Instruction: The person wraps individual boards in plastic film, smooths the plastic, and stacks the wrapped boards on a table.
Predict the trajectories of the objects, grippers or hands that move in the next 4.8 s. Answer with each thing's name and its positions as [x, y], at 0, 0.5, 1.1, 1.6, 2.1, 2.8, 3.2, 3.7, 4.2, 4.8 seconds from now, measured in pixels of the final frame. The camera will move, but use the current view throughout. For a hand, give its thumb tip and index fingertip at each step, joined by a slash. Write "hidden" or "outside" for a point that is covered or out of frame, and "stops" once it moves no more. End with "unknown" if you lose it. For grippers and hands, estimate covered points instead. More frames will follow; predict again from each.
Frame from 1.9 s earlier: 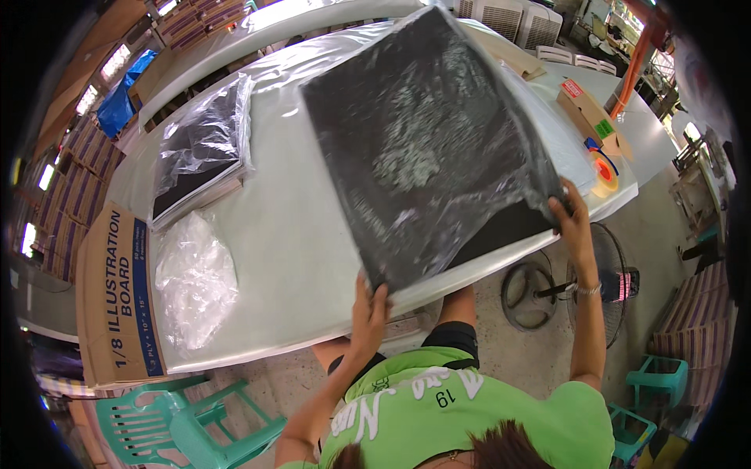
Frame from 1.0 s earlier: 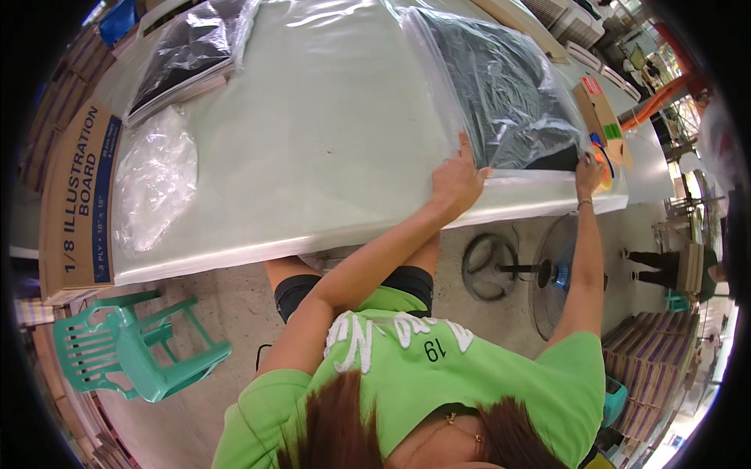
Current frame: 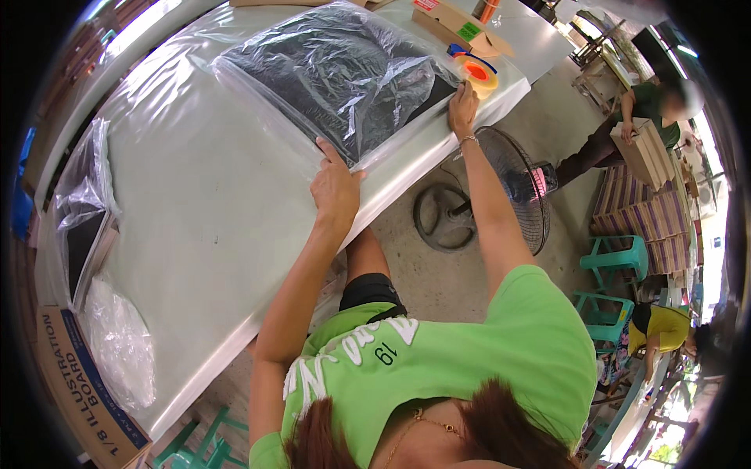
black board in clear plastic sleeve: [346, 80] [337, 78] [337, 76] [343, 76] [342, 62] stops
left hand: [358, 173]/[317, 142] [354, 175]/[323, 144] [347, 171]/[321, 142] [351, 172]/[313, 138] [309, 212]/[279, 181] [220, 326]/[195, 316] [247, 329]/[218, 313] [246, 321]/[218, 309] [223, 327]/[197, 318] [138, 342]/[123, 345]
right hand: [458, 83]/[462, 80] [448, 81]/[460, 80] [448, 78]/[460, 79] [450, 80]/[458, 80] [441, 90]/[462, 86] [430, 118]/[445, 116] [402, 137]/[418, 144] [403, 134]/[424, 145] [416, 131]/[441, 120] [127, 199]/[129, 194]

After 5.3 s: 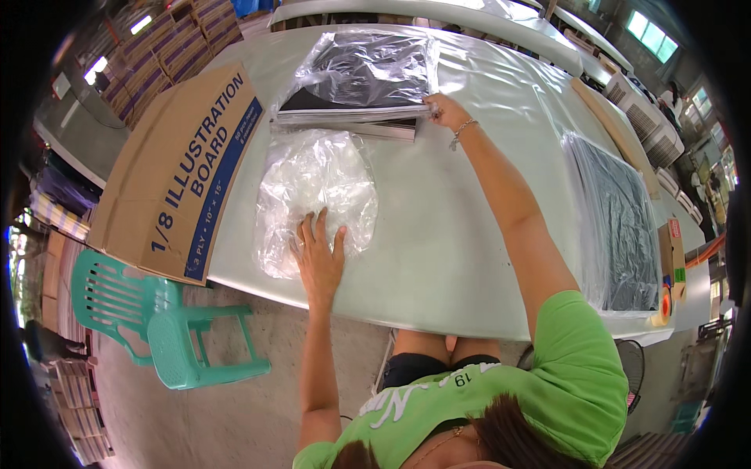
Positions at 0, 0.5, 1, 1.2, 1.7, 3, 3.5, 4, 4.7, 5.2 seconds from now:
bundle of plastic-wrapped black boards: [361, 76] [353, 77] [329, 59] [333, 38] [387, 127] [164, 153] [174, 131] [165, 150] stops
stack of bare black boards: [373, 127] [373, 127] [373, 127] [373, 127] [373, 127] [373, 127] [373, 127] [359, 81] [358, 84] [351, 86]
pile of clear plastic sleeves: [317, 199] [317, 199] [317, 199] [317, 199] [317, 199] [317, 199] [317, 199] [316, 200] [291, 200] [288, 203]
left hand: [342, 230]/[323, 211] [344, 230]/[325, 211] [339, 231]/[320, 213] [343, 232]/[330, 217] [296, 154]/[321, 156] [115, 209]/[99, 224] [120, 207]/[112, 207] [382, 253]/[369, 223] [300, 240]/[283, 227] [301, 240]/[284, 226]
right hand: [420, 95]/[422, 102] [416, 95]/[417, 91] [408, 35]/[392, 41] [426, 11]/[402, 19] [480, 162]/[470, 161] [187, 168]/[203, 155] [266, 142]/[268, 124] [407, 122]/[416, 122] [398, 124]/[407, 122] [404, 132]/[406, 115]

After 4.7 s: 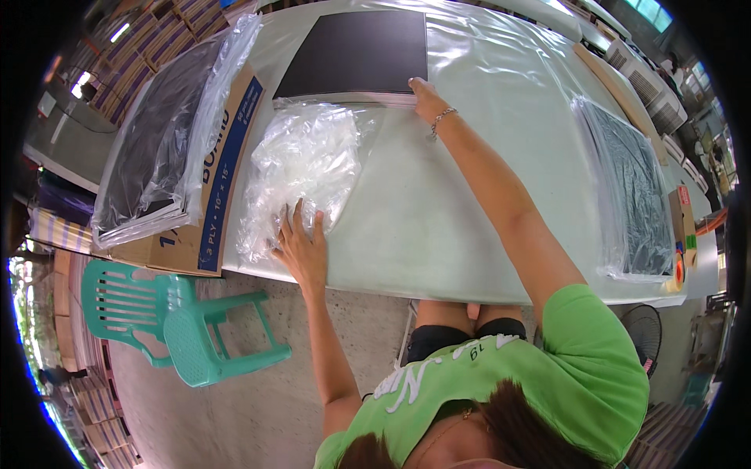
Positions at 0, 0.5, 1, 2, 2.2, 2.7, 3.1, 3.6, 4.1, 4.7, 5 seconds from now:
stack of bare black boards: [359, 56] [350, 58] [360, 56] [519, 171] [519, 178] [511, 180] [513, 179] stops
pile of clear plastic sleeves: [303, 178] [299, 181] [284, 189] [282, 170] [324, 146] [320, 155] [327, 149] [328, 142] [311, 148] [325, 159] [335, 150]
left hand: [319, 217]/[298, 205] [320, 217]/[299, 205] [306, 217]/[286, 207] [290, 195]/[265, 193] [342, 174]/[314, 165] [353, 202]/[340, 194] [328, 200]/[321, 195] [333, 171]/[306, 150] [288, 186]/[290, 176] [297, 225]/[292, 214] [310, 173]/[319, 164]
right hand: [406, 93]/[413, 90] [415, 99]/[414, 83] [412, 76]/[413, 77] [597, 232]/[593, 224] [598, 242]/[598, 237] [584, 239]/[582, 231] [590, 259]/[590, 249] [585, 280]/[588, 265] [582, 275]/[587, 264] stops

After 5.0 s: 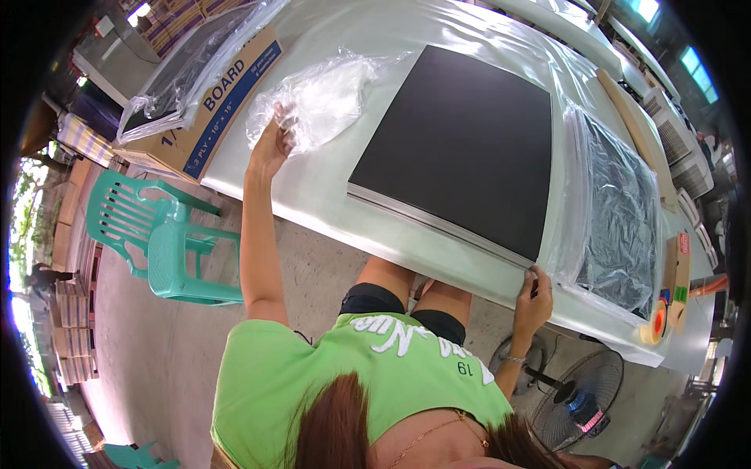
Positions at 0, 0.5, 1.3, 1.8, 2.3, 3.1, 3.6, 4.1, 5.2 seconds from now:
pile of clear plastic sleeves: [315, 103] [322, 102] [326, 105] [312, 102] [309, 100] [319, 110] [309, 105] [313, 105] [325, 120]
single clear plastic sleeve: hidden hidden hidden hidden hidden hidden hidden [285, 163] [444, 228]
left hand: [278, 109]/[291, 107] [297, 127]/[307, 110] [323, 117]/[320, 101] [278, 133]/[273, 127] [296, 119]/[290, 108] [287, 150]/[291, 141] [274, 155]/[276, 155] [327, 148]/[320, 132] [509, 255]/[525, 144]
right hand: [531, 274]/[534, 270] [535, 275]/[537, 271] [537, 277]/[539, 273] [533, 274]/[535, 270] [534, 273]/[535, 268] [278, 214]/[259, 194] [297, 145]/[283, 134] [301, 171]/[286, 159] [536, 196]/[518, 205]

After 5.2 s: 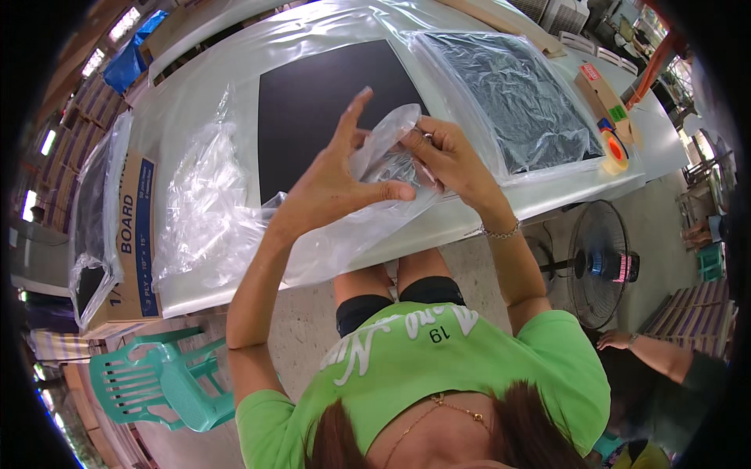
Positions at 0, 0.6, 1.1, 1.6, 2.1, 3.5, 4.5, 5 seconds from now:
single clear plastic sleeve: [346, 217] [416, 227] [386, 252] [337, 259] [315, 258] [288, 264] [320, 252] [406, 269]
left hand: [410, 198]/[367, 101] [302, 260]/[305, 231] [310, 219]/[322, 224] [357, 246]/[367, 249] [354, 230]/[359, 236] [361, 225]/[372, 219] [375, 230]/[381, 216] [411, 245]/[415, 226]
right hand: [403, 135]/[398, 152] [548, 196]/[542, 195] [504, 258]/[507, 255] [370, 260]/[371, 208] [376, 249]/[366, 214] [371, 226]/[370, 223] [412, 143]/[395, 146] [427, 149]/[418, 161]

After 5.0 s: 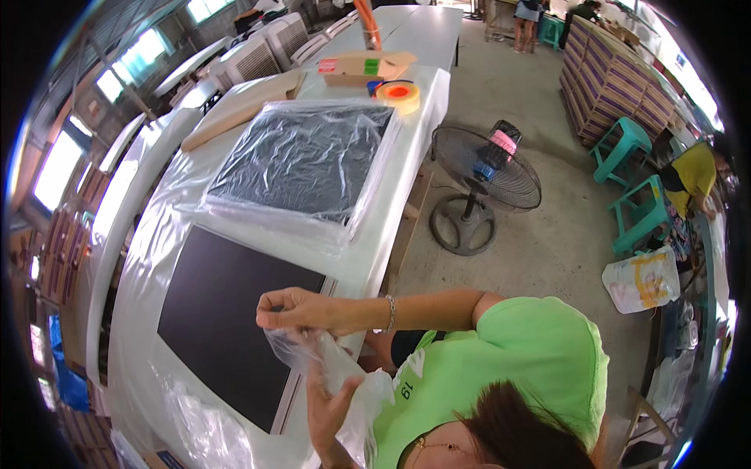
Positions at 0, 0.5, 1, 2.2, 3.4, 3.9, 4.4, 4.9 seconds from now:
single clear plastic sleeve: [346, 387] [332, 404] [349, 351] [313, 405] [278, 429] [299, 382] [318, 371] [300, 359]
left hand: [332, 368]/[325, 350] [241, 397]/[257, 375] [297, 388]/[312, 370] [207, 452]/[199, 424] outside [284, 467]/[265, 462] [303, 450]/[260, 436] [302, 443]/[260, 431]
right hand: [259, 319]/[269, 325] [381, 385]/[378, 384] [383, 263]/[343, 287] [372, 282]/[349, 303] [390, 327]/[394, 352] [346, 237]/[326, 230] [358, 267]/[326, 255] [343, 283]/[307, 272]

